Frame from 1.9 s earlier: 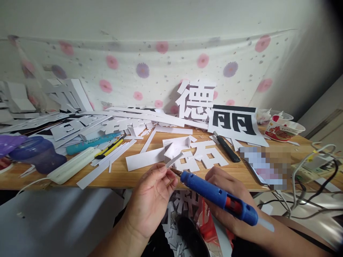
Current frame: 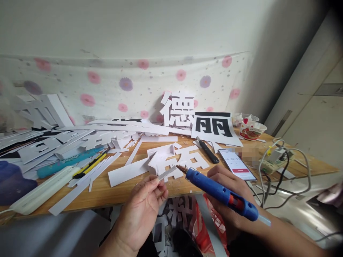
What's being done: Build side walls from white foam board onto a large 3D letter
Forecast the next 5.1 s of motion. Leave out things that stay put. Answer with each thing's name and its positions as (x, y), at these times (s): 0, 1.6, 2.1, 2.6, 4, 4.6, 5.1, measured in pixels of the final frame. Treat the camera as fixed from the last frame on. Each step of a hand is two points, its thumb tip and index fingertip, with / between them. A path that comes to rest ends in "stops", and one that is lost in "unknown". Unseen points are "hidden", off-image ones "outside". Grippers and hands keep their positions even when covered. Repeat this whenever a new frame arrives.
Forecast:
blue hot glue gun: (220, 193) outside (296, 155) hidden hidden hidden hidden
small white foam board piece: (167, 173) hidden (146, 167) (148, 157) (158, 169) hidden hidden
right hand: (213, 197)/(210, 195) (323, 161)/(329, 160) unknown

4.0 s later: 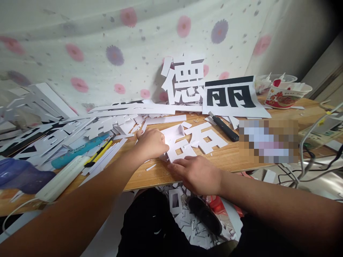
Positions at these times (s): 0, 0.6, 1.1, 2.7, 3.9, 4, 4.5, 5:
right hand: (185, 178)/(170, 169) (186, 178)/(172, 171) (187, 177)/(172, 170) (188, 178)/(173, 172) (179, 166)/(165, 157) (178, 167)/(163, 159) (179, 168)/(160, 160) (183, 166)/(176, 164)

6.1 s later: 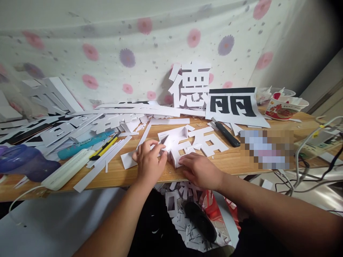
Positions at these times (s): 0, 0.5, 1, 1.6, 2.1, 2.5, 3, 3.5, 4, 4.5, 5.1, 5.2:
wide white foam board strip: (130, 159) (130, 159) (130, 159) (130, 159) (130, 159) (130, 159) (130, 159) (130, 159) (130, 159) (158, 140) (138, 146) (133, 150)
left hand: (164, 152)/(165, 148) (167, 149)/(168, 152) (167, 150)/(167, 153) (167, 150)/(168, 153) (165, 148)/(167, 152) (165, 155)/(168, 151) (166, 152)/(168, 154) (166, 151)/(167, 155) (165, 151)/(164, 150) (161, 143)/(160, 137) (134, 156)/(134, 145) (132, 162)/(132, 147)
right hand: (185, 171)/(179, 168) (185, 171)/(179, 168) (183, 172)/(176, 164) (178, 175)/(178, 170) (181, 177)/(176, 167) (183, 173)/(176, 164) (188, 168)/(182, 164) (188, 169)/(182, 166) (210, 164)/(200, 157) (216, 161)/(206, 158) (208, 157)/(200, 154) (206, 159)/(197, 152)

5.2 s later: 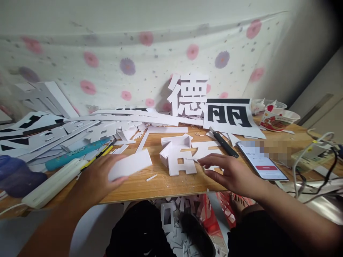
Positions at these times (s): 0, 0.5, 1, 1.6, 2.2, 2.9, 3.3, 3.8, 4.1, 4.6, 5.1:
wide white foam board strip: (130, 165) (194, 218) (198, 161) (186, 140) (188, 143) (196, 138) (188, 152) (188, 158) (185, 164) stops
left hand: (128, 175)/(128, 159) (167, 223)/(177, 199) (168, 132)/(169, 133) (163, 137)/(166, 134) (165, 138)/(167, 135) (162, 136)/(165, 133) (165, 137)/(168, 137) (169, 144)/(172, 146) (174, 162)/(174, 166) (174, 164)/(170, 169) (174, 163)/(170, 168)
right hand: (206, 174)/(197, 166) (211, 210)/(203, 210) (214, 160)/(211, 163) (201, 146)/(197, 147) (203, 147)/(197, 147) (212, 144)/(211, 143) (205, 154)/(201, 155) (208, 162)/(203, 162) (206, 167)/(201, 169) (206, 168)/(201, 169) (208, 168)/(194, 162)

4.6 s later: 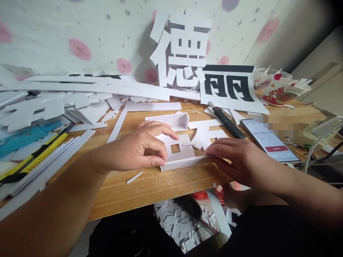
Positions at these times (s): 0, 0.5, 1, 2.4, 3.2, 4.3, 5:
wide white foam board strip: (188, 163) (188, 162) (195, 166) (229, 163) (223, 163) (244, 189) (236, 165)
black utility knife: (228, 122) (228, 122) (228, 122) (220, 112) (257, 171) (250, 157) (211, 114)
left hand: (167, 160)/(161, 167) (167, 158)/(161, 165) (168, 157)/(169, 157) (248, 187)/(231, 139) (236, 185)/(229, 146) (249, 210)/(255, 170) (269, 200)/(233, 143)
right hand: (215, 160)/(207, 162) (216, 160)/(197, 152) (210, 185)/(196, 151) (222, 120)/(222, 117) (263, 168)/(266, 171) (244, 148)/(249, 152) (217, 118)/(212, 112)

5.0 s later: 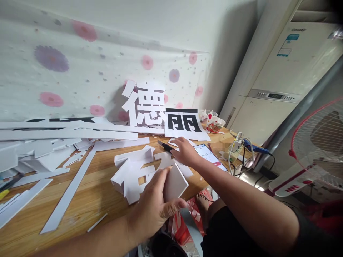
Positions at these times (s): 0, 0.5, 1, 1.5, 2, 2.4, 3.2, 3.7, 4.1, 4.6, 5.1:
wide white foam board strip: (175, 183) (167, 180) (175, 196) (171, 180) (175, 189) (174, 189) (182, 202) (174, 183) (167, 176) (168, 185) (168, 193)
black utility knife: (168, 148) (175, 152) (175, 152) (180, 144) (193, 174) (193, 176) (185, 156) (174, 152) (173, 151) (171, 148) (171, 148)
left hand: (186, 200)/(176, 169) (164, 169)/(160, 158) (169, 172)/(173, 168) (180, 194)/(172, 168) (177, 201)/(174, 173) (178, 202)/(176, 173) (183, 215)/(182, 181) (185, 200)/(171, 169) (179, 185)/(165, 162) (170, 178)/(155, 155) (167, 175)/(163, 159)
right hand: (173, 151)/(170, 146) (166, 176)/(163, 174) (180, 144)/(175, 145) (185, 153)/(177, 146) (195, 177)/(197, 177) (193, 178)/(195, 179) (184, 162)/(188, 164) (176, 162)/(172, 148) (172, 155)/(170, 153) (170, 162)/(175, 170) (181, 143)/(177, 150)

